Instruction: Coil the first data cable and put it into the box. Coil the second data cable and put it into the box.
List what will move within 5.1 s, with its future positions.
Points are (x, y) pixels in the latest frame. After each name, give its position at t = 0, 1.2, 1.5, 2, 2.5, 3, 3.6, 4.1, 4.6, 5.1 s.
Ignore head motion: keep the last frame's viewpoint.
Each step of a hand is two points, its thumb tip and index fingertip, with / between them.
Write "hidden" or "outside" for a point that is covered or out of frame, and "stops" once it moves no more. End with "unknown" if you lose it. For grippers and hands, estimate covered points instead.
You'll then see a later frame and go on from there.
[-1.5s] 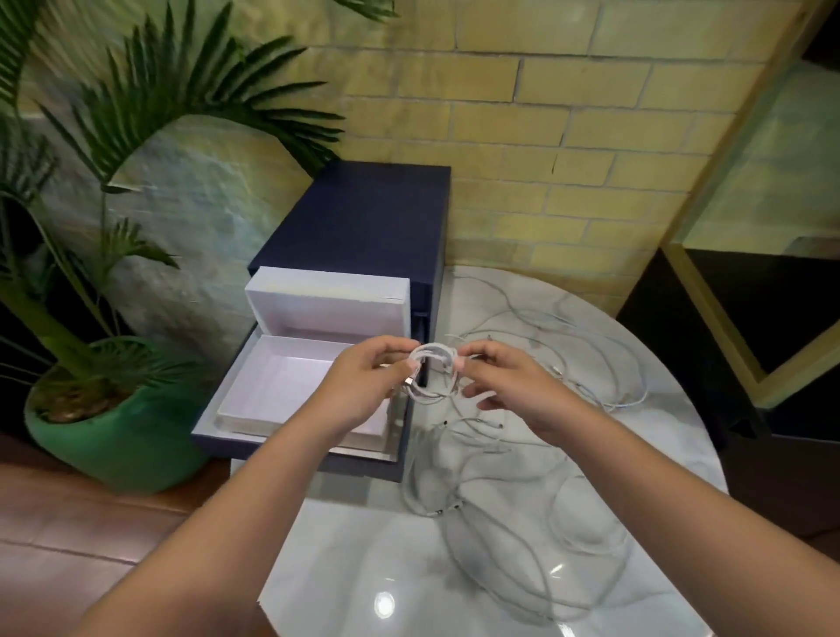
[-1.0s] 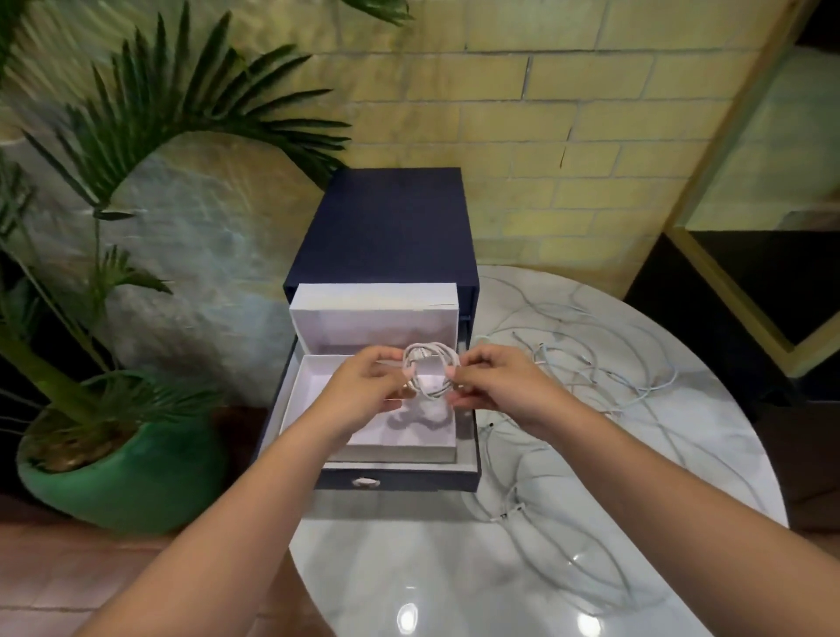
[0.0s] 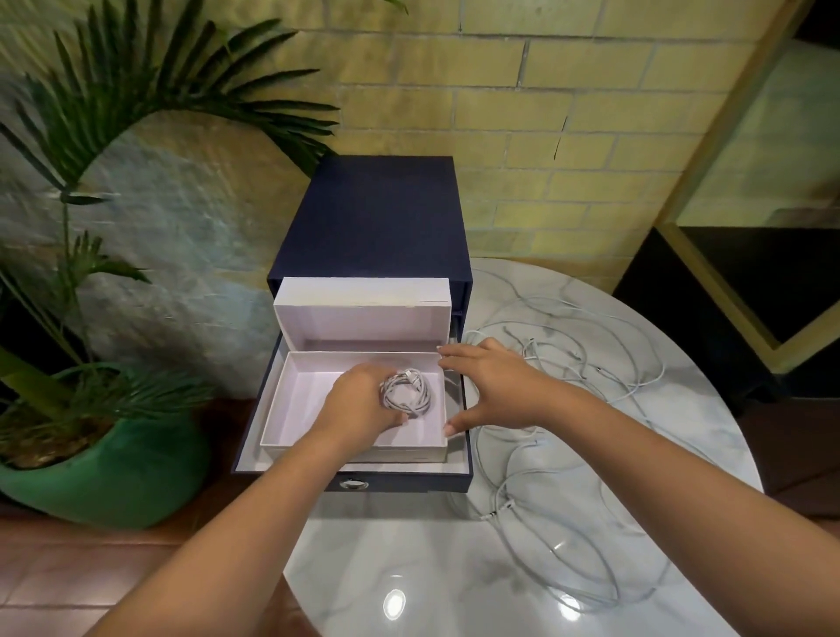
long white data cable: (558, 545) (558, 545) (558, 545) (558, 545) (554, 546) (596, 525) (646, 385) (731, 414) (719, 391) (711, 385)
left hand: (407, 419)/(409, 380) (428, 411)/(409, 373) (426, 386)/(401, 372) (572, 411)/(570, 404) (511, 495)/(502, 471) (576, 418)/(581, 432) (588, 320)/(575, 305) (742, 431)/(744, 441) (714, 376)/(729, 403) (683, 374)/(700, 403)
right hand: (440, 430)/(432, 354) (438, 432)/(432, 354) (457, 403)/(450, 353) (596, 424)/(588, 405) (644, 476)/(626, 455) (650, 448)/(624, 419) (684, 399)/(664, 392) (698, 348)/(682, 331) (731, 321)/(719, 313) (747, 315)/(733, 323)

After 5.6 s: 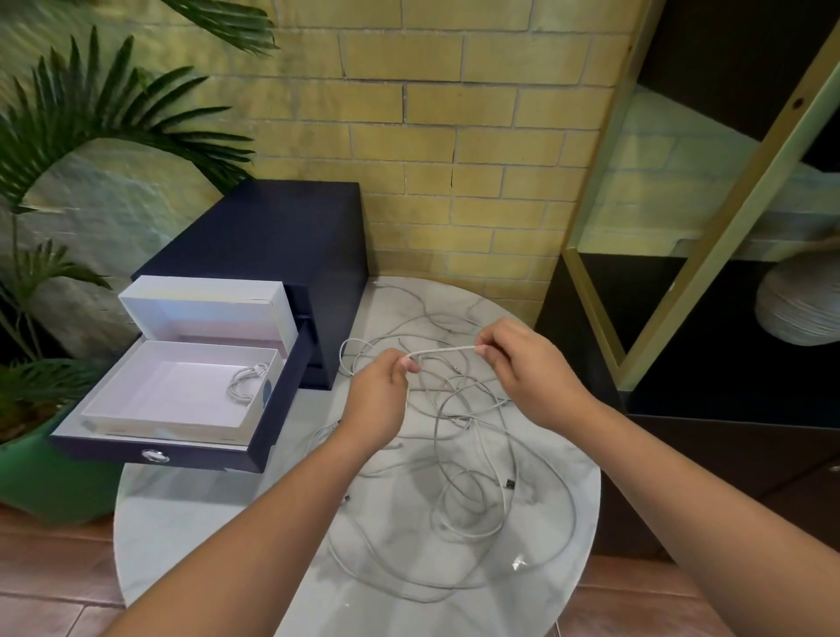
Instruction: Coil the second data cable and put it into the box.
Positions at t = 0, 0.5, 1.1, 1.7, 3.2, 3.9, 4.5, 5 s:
long white data cable: (449, 381) (450, 384) (465, 385) (463, 373) (439, 410) (464, 369) (463, 366) (466, 357)
left hand: (398, 353)/(417, 368) (395, 356)/(398, 386) (424, 347)/(438, 373) (434, 368)/(421, 397) (451, 351)/(465, 337) (448, 374)/(466, 377) (444, 358)/(462, 377) (443, 336)/(478, 353)
right hand: (477, 345)/(477, 351) (494, 352)/(495, 357) (491, 365)/(494, 387) (513, 294)/(509, 312) (439, 424)/(456, 450) (481, 334)/(484, 350) (481, 342)/(479, 347) (479, 340)/(475, 347)

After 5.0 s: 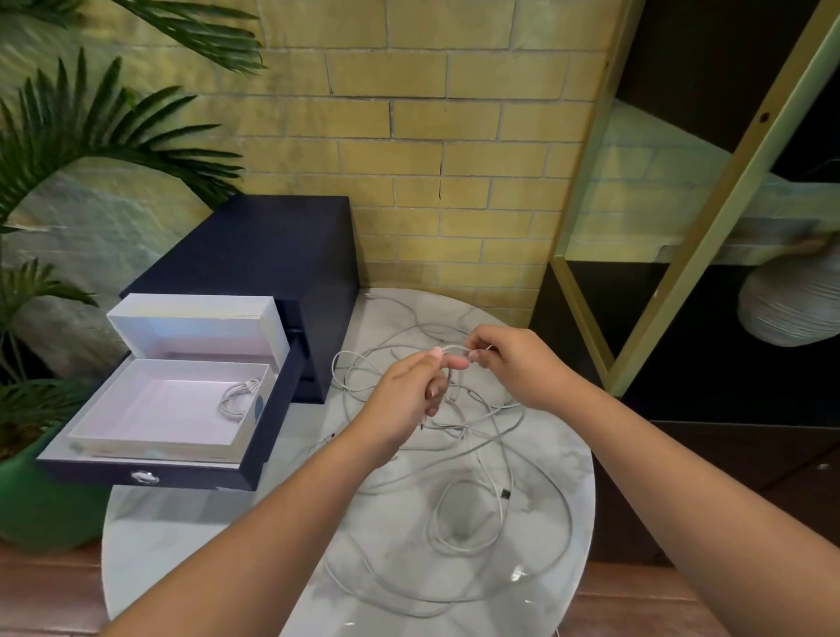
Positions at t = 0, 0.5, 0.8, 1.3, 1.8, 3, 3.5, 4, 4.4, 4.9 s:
long white data cable: (457, 368) (445, 384) (422, 378) (432, 384) (442, 378) (455, 355) (463, 351) (424, 355) (415, 373) (433, 379)
left hand: (434, 348)/(469, 363) (443, 348)/(459, 329) (412, 332)/(412, 311) (414, 367)/(427, 340) (431, 390)/(444, 366) (443, 345)/(467, 352) (458, 328)/(484, 327) (434, 351)/(431, 317) (414, 389)/(424, 344) (434, 390)/(446, 365)
right hand: (470, 350)/(467, 357) (439, 414)/(435, 425) (450, 452)/(442, 468) (451, 389)/(451, 409) (456, 351)/(469, 369) (469, 337)/(469, 351) (469, 352)/(472, 380) (430, 410)/(432, 436) (448, 393)/(450, 403) (457, 345)/(463, 363)

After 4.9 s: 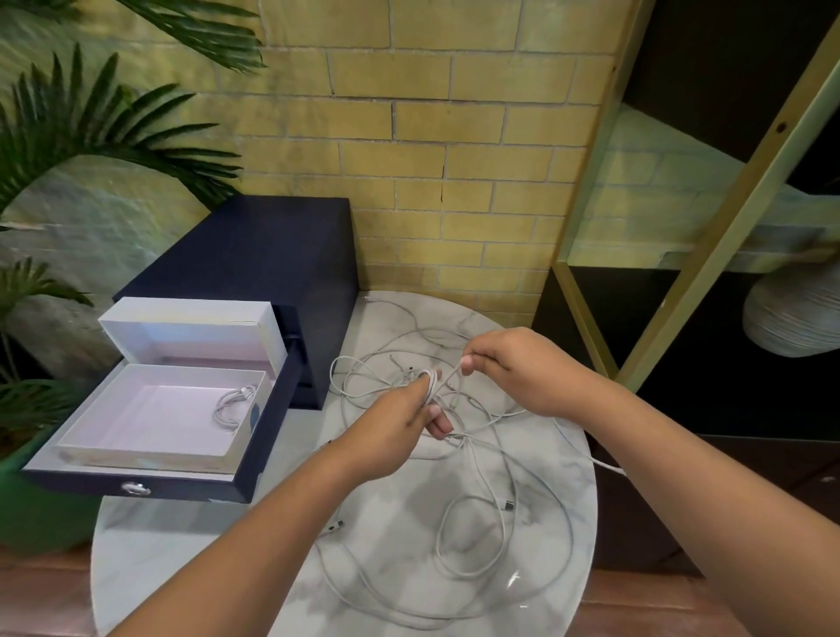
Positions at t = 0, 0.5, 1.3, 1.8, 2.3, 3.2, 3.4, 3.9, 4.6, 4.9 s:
long white data cable: (434, 390) (445, 380) (434, 356) (427, 372) (438, 401) (442, 398) (439, 408) (453, 414) (446, 429) (451, 440)
left hand: (435, 401)/(447, 375) (442, 374)/(472, 390) (435, 332)/(450, 315) (436, 367)/(441, 348) (455, 414)/(458, 420) (454, 402)/(452, 420) (443, 399)/(441, 391) (459, 393)/(451, 398) (452, 403)/(447, 406) (462, 413)/(455, 415)
right hand: (460, 356)/(465, 374) (464, 348)/(459, 351) (439, 404)/(435, 427) (456, 415)/(440, 414) (464, 393)/(457, 398) (455, 401)/(447, 373) (455, 401)/(448, 374) (462, 388)/(449, 375) (458, 395)/(447, 373) (463, 393)/(453, 393)

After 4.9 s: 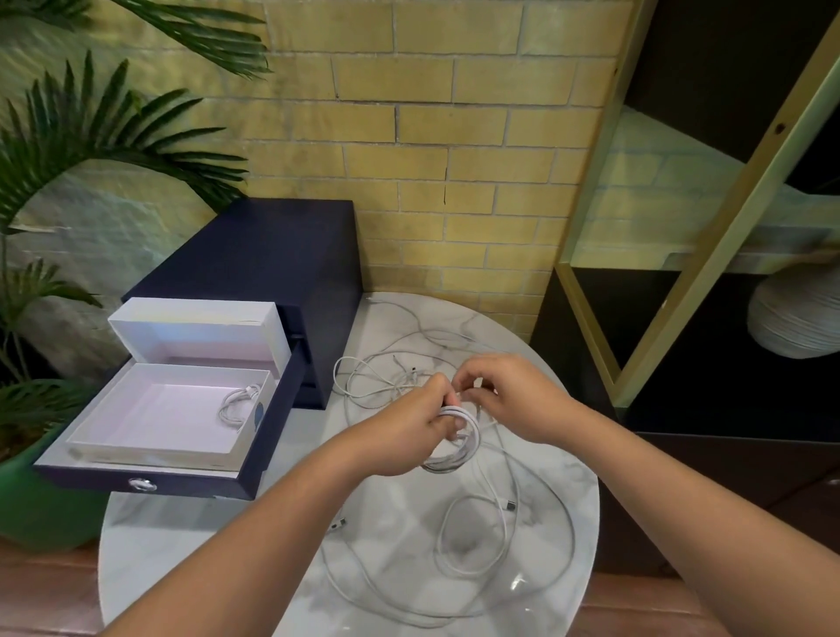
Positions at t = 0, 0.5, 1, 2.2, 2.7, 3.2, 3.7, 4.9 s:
long white data cable: (451, 439) (451, 444) (444, 429) (445, 407) (445, 410) (452, 416) (449, 416) (438, 414)
left hand: (462, 412)/(456, 414) (464, 421)/(456, 421) (443, 405)/(444, 406) (431, 388)/(459, 382) (452, 383)/(455, 384) (462, 385)/(464, 386) (454, 388)/(457, 389) (446, 388)/(455, 384)
right hand: (464, 392)/(454, 392) (466, 387)/(455, 388) (470, 382)/(463, 380) (438, 413)/(447, 390) (450, 414)/(447, 384) (458, 414)/(442, 396) (457, 398)/(457, 381) (472, 388)/(465, 391)

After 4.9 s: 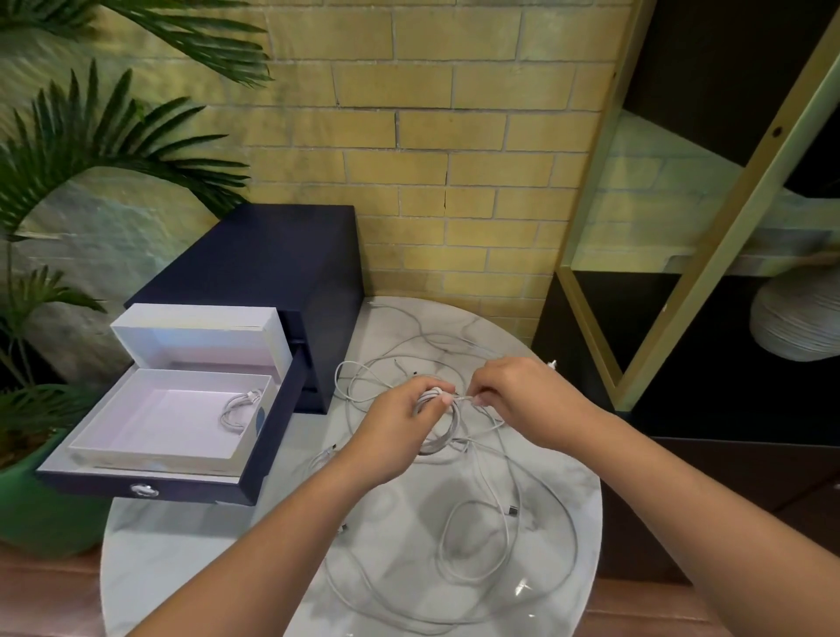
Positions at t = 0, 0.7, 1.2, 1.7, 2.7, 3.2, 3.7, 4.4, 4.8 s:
long white data cable: (438, 419) (451, 413) (470, 429) (452, 437) (447, 428) (448, 418) (442, 413) (446, 415) (435, 412)
left hand: (446, 393)/(455, 388) (444, 383)/(455, 387) (468, 400)/(462, 409) (455, 400)/(447, 419) (441, 389)/(438, 405) (431, 378)/(436, 392) (448, 394)/(438, 392) (450, 383)/(444, 406) (426, 369)/(433, 392)
right hand: (472, 392)/(465, 395) (443, 423)/(458, 394) (474, 412)/(460, 397) (455, 425)/(450, 392) (473, 414)/(468, 401) (446, 420)/(450, 391) (446, 404)/(447, 391) (453, 419)/(443, 388) (445, 399)/(432, 378)

